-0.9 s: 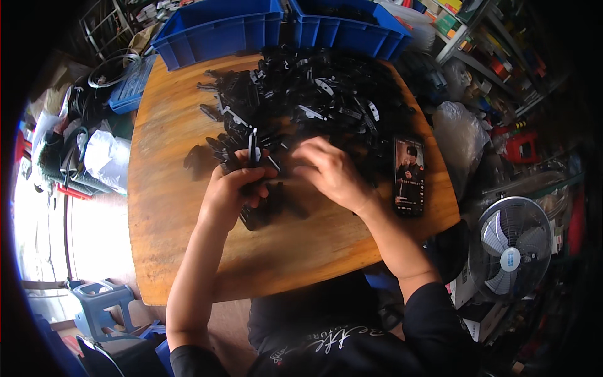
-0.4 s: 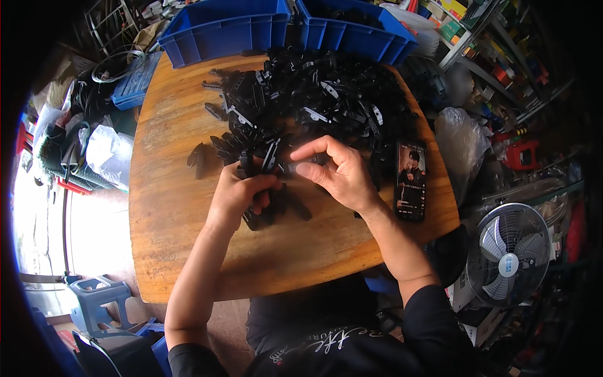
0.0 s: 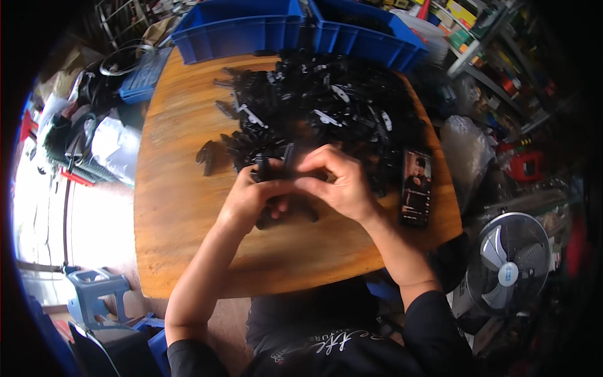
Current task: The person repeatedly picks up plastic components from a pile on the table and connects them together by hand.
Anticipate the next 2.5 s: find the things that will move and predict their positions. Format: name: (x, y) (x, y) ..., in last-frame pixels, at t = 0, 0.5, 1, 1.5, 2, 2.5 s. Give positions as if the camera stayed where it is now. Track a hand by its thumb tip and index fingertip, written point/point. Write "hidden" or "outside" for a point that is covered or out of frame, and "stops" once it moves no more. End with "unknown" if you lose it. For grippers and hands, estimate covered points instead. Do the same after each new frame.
bunch of black plastic components: (263, 172) (277, 184) (276, 181) (250, 162) (240, 155) (250, 159)
black plastic component with metal strip: (287, 159) (297, 166) (301, 167) hidden hidden hidden
black plastic component with metal strip: (327, 119) (327, 119) (327, 119) (326, 125) (278, 150) (287, 150)
left hand: (290, 183)/(289, 180) (303, 199)/(302, 187) (302, 193)/(298, 189) (279, 172)/(279, 154) (263, 165)/(259, 156) (272, 164)/(272, 156)
right hand: (301, 184)/(305, 169) (304, 173)/(306, 160) (305, 177)/(306, 162) (330, 131)/(329, 124) (307, 160)/(312, 152) (312, 166)/(309, 158)

